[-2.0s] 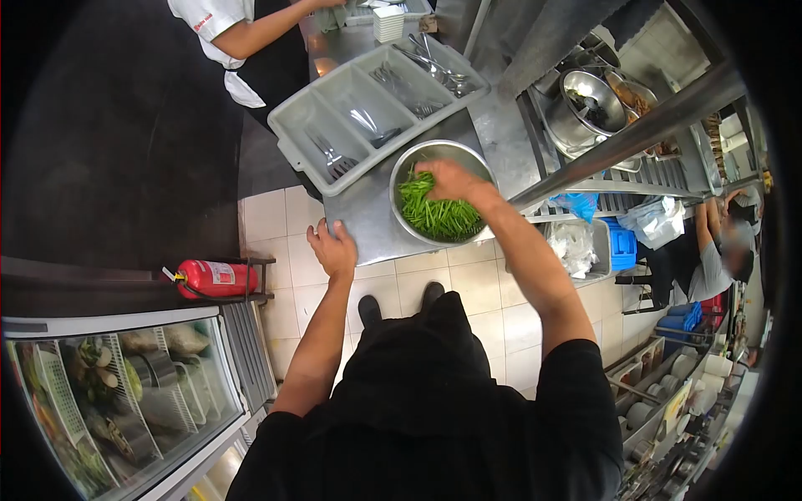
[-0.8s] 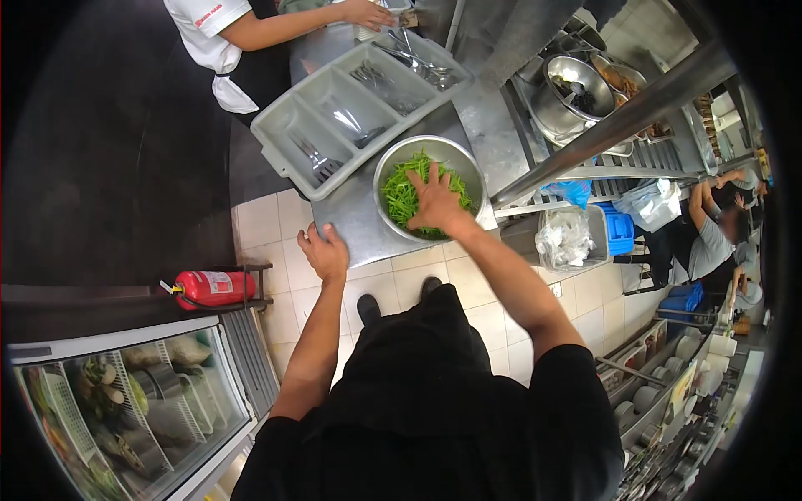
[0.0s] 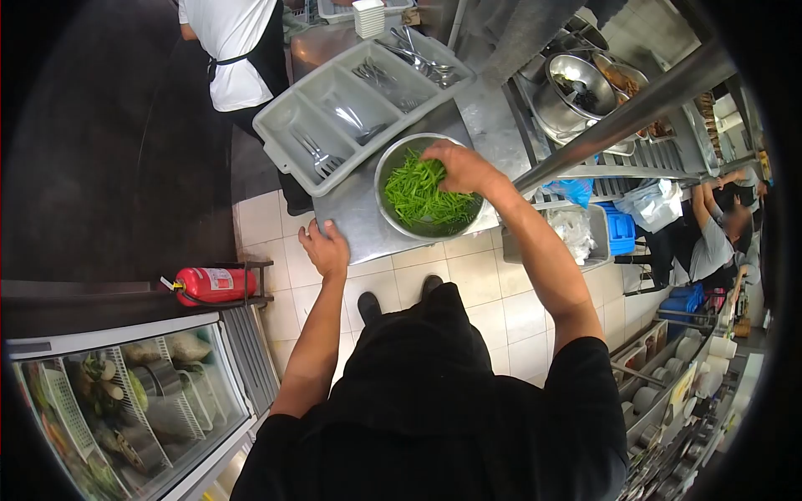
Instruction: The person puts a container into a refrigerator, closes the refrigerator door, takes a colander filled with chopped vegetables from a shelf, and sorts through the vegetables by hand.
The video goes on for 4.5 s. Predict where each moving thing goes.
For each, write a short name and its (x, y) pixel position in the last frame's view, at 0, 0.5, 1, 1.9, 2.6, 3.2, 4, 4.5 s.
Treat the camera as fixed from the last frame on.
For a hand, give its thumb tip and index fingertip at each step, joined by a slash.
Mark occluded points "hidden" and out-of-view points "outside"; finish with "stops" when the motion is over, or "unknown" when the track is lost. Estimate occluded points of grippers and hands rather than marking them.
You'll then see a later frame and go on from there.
right hand: (440, 183)/(422, 156) (409, 185)/(407, 167) (433, 204)/(425, 174) (410, 189)/(404, 160) (448, 198)/(422, 165) (440, 187)/(413, 150) (439, 183)/(420, 151) (404, 195)/(395, 167)

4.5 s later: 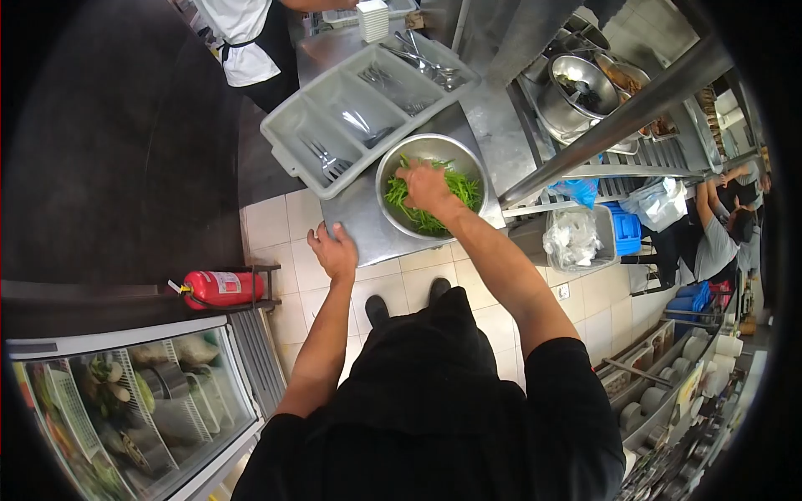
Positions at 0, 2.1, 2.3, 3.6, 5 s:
right hand: (412, 198)/(403, 169) (426, 198)/(424, 164) (428, 196)/(415, 162) (450, 195)/(419, 166) (420, 194)/(403, 159)

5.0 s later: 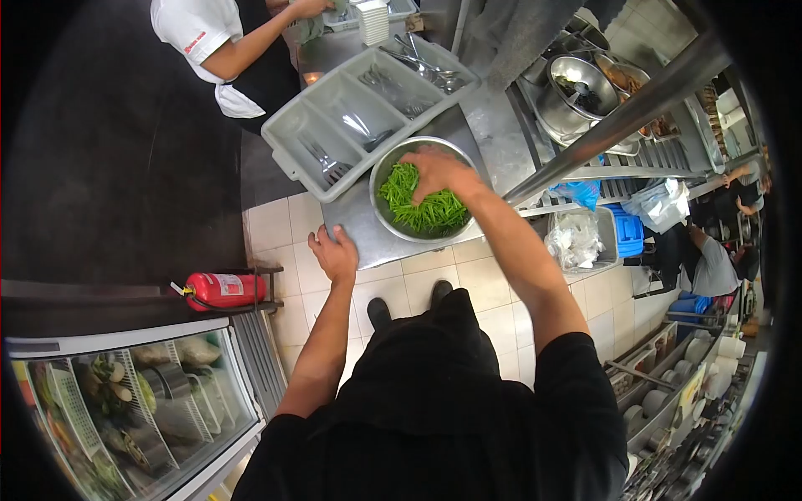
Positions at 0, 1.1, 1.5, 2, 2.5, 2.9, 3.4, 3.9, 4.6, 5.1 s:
right hand: (419, 197)/(402, 163) (447, 193)/(420, 166) (429, 197)/(407, 167) (422, 201)/(401, 167) (407, 189)/(399, 179) (442, 198)/(424, 167) (436, 194)/(412, 163) (415, 212)/(397, 171) (433, 181)/(409, 164) (438, 195)/(416, 165)

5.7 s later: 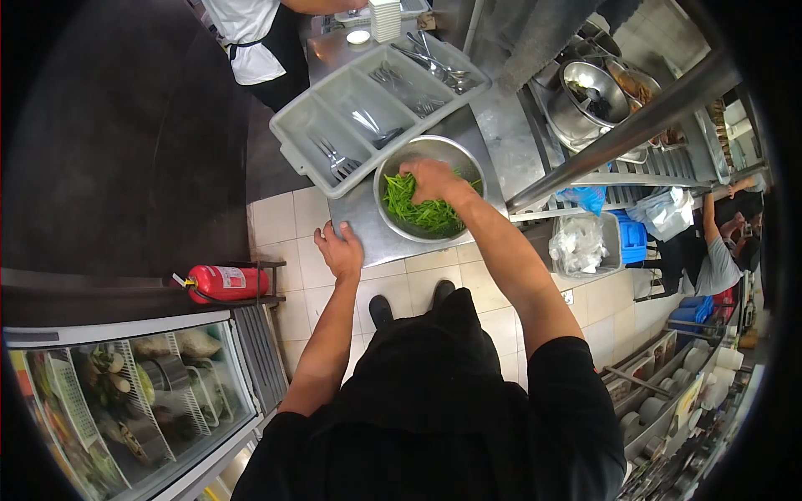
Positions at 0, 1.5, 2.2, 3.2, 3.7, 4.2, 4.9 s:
right hand: (418, 200)/(405, 170) (451, 204)/(428, 164) (425, 173)/(425, 165) (435, 183)/(423, 148) (424, 206)/(428, 163) (400, 202)/(390, 179) (446, 207)/(431, 165)

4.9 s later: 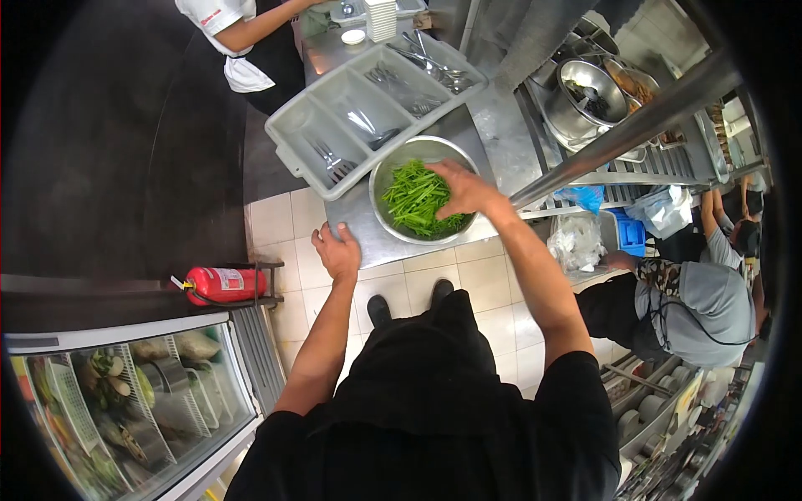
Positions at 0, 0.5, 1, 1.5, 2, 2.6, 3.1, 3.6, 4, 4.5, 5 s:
chopped green vegetable stems: (420, 199) (418, 197) (414, 198) (434, 193) (457, 196) stops
round steel colander: (425, 190) (425, 190) (425, 190) (433, 187) (462, 185) stops
right hand: (443, 208)/(427, 166) (435, 188)/(421, 153) (443, 193)/(427, 163) (418, 201)/(411, 170) (461, 180)/(455, 163) (472, 167)/(472, 153) (475, 184)/(469, 159) (477, 167)/(472, 145) (482, 166)/(467, 148) (460, 181)/(459, 163) (466, 162)/(468, 158)

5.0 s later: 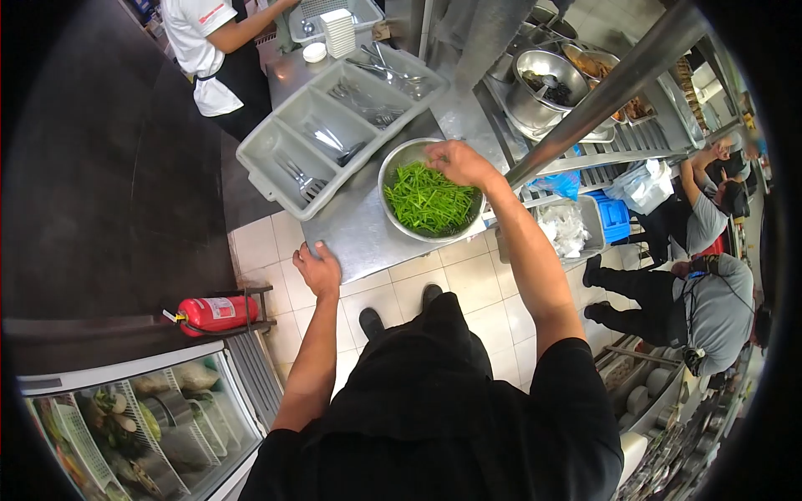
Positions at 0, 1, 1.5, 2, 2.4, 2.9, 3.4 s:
right hand: (432, 166)/(433, 162) (445, 148)/(445, 136) (437, 178)/(438, 162) (467, 138)/(463, 131) (450, 169)/(445, 166) (445, 164)/(444, 165) (451, 170)/(448, 169)

